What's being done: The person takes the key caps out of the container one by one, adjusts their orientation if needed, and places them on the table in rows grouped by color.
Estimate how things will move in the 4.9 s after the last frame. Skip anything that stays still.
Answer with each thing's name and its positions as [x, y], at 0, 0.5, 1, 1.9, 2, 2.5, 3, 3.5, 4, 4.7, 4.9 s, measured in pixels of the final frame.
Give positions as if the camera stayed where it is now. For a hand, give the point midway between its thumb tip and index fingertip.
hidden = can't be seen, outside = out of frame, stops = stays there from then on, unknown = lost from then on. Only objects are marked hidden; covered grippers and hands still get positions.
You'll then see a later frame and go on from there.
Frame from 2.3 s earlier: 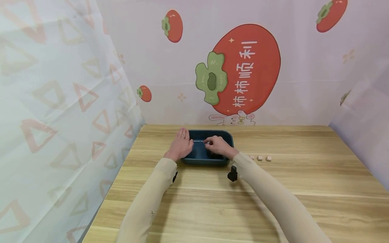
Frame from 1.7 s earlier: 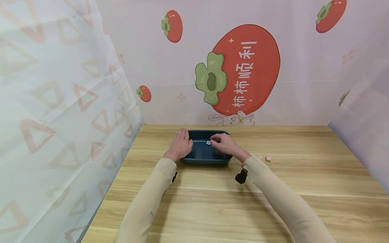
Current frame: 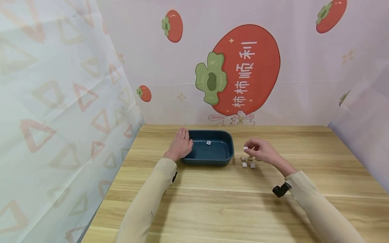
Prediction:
white key cap: [246, 148] [254, 154] [259, 160] [260, 165] [261, 165] hidden hidden hidden [261, 165] stops
right hand: [245, 150] [254, 156] [259, 163] [261, 167] [261, 167] [258, 163] [249, 159] [239, 155] [231, 150] [216, 142] [213, 142]

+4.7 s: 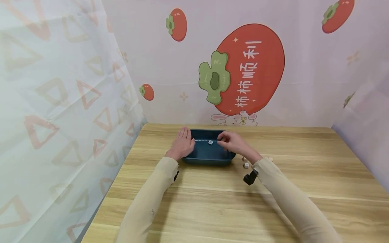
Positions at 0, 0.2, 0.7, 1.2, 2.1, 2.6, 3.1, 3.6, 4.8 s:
white key cap: [210, 142] [210, 142] [210, 142] [211, 142] [211, 142] [211, 143] [212, 141] [213, 138] [225, 143]
right hand: [218, 142] [215, 142] [211, 142] [210, 143] [210, 143] [210, 144] [212, 143] [211, 141] [224, 145]

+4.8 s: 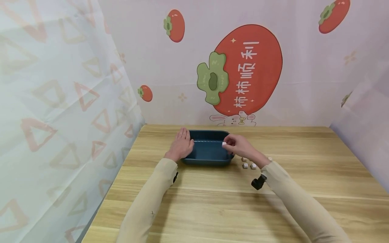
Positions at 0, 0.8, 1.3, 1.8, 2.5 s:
white key cap: [224, 144] [246, 147] [256, 153] [267, 158] [270, 165]
right hand: [223, 146] [245, 150] [256, 156] [267, 160] [271, 167]

